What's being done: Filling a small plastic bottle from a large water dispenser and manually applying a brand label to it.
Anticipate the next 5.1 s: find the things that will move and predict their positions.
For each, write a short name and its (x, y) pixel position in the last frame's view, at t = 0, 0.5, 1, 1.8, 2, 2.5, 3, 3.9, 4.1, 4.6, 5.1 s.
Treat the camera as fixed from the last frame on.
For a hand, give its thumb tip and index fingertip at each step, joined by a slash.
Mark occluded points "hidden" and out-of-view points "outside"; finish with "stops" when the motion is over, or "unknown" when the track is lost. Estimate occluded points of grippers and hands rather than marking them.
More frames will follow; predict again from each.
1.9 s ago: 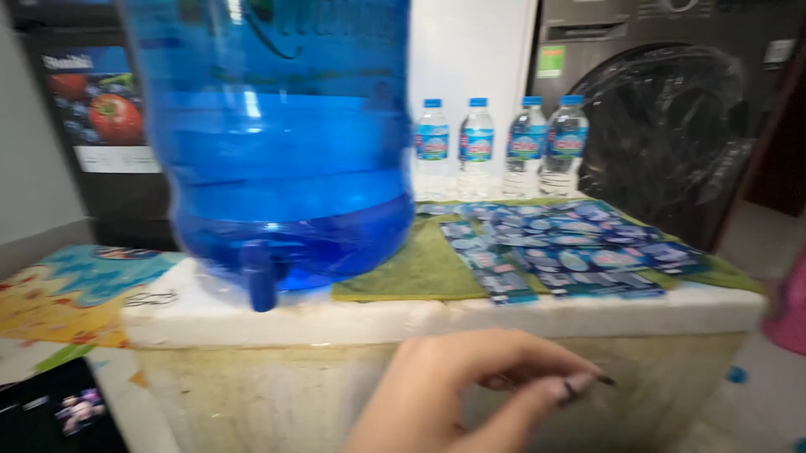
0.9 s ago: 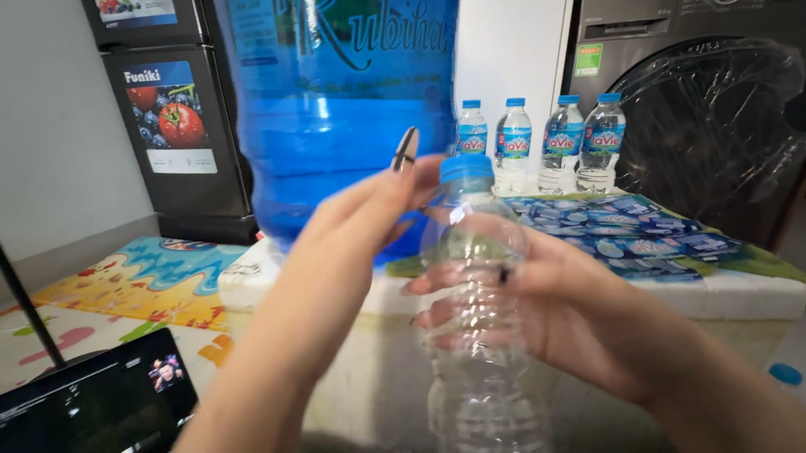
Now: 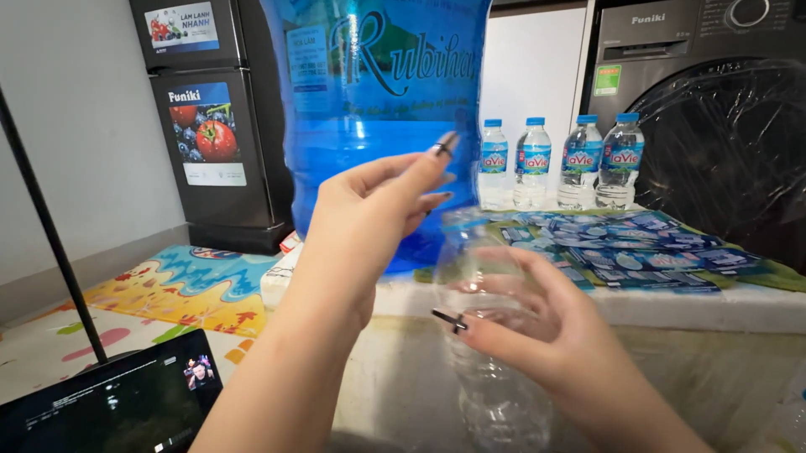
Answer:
small clear plastic bottle: (489, 333) (562, 333) (434, 373) (374, 361) (372, 360) (368, 354) stops
blue bottle cap: (432, 182) (500, 257) (484, 263) stops
left hand: (437, 165)/(441, 169) (504, 268)/(504, 257) (333, 219)/(341, 206) (358, 230)/(368, 227) (358, 227)/(371, 230) stops
right hand: (478, 336)/(480, 257) (558, 347)/(553, 267) (443, 384)/(441, 321) (382, 351)/(393, 313) (380, 351)/(395, 311) (375, 348)/(388, 310) stops

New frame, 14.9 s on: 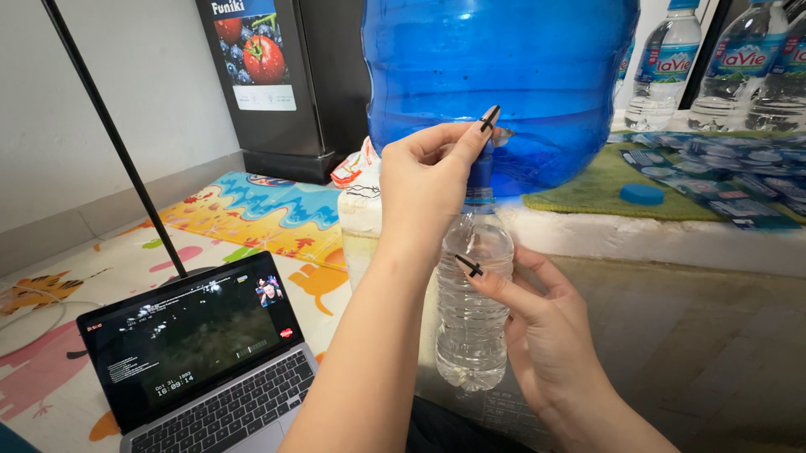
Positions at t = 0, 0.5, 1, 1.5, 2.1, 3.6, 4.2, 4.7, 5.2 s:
small clear plastic bottle: (474, 293) (474, 294) (470, 293) (488, 312) (722, 305) outside outside outside outside
blue bottle cap: (642, 194) (642, 194) (642, 194) (642, 194) hidden outside outside outside outside
left hand: (480, 130)/(493, 134) (481, 130)/(495, 136) (474, 140)/(485, 130) (444, 134)/(462, 121) (660, 186)/(667, 163) outside outside unknown
right hand: (483, 287)/(493, 249) (483, 286)/(492, 248) (483, 286)/(490, 252) (501, 315)/(516, 270) (751, 318)/(756, 256) outside outside outside outside

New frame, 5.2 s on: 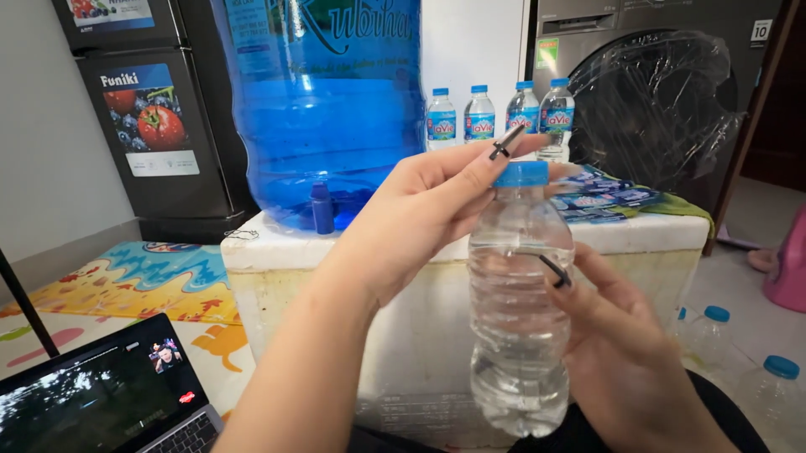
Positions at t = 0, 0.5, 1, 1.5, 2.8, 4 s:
small clear plastic bottle: (520, 306) (524, 302) (518, 304) (544, 291) (459, 132) (451, 146)
blue bottle cap: (520, 174) (510, 181) (527, 175) (557, 156) (457, 45) (451, 68)
blue LaVie label strip: hidden hidden hidden hidden (597, 164) (619, 146)
left hand: (496, 159)/(538, 151) (523, 167)/(501, 220) (518, 170)/(529, 172) (539, 154)/(566, 178) (462, 56)/(473, 34) (582, 144)/(577, 133)
right hand: (566, 299)/(537, 242) (543, 297)/(542, 239) (557, 299)/(541, 242) (592, 270)/(549, 224) (630, 164)/(616, 158) (617, 146)/(608, 145)

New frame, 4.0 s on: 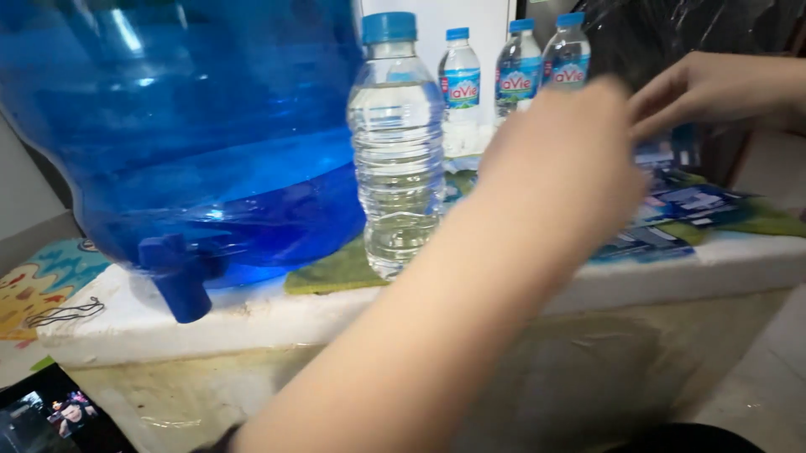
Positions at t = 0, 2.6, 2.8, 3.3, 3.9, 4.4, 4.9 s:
blue LaVie label strip: (657, 148) outside (408, 3) (404, 131) (395, 172) (389, 165) (384, 164)
left hand: (611, 167)/(599, 143) outside outside (274, 157)/(288, 132) (299, 192)/(290, 167) (320, 189)/(310, 168) (314, 189)/(302, 171)
right hand: (645, 138)/(632, 135) outside (498, 9)/outside (463, 129)/(444, 93) (485, 177)/(484, 139) (475, 176)/(473, 142) (472, 155)/(475, 129)

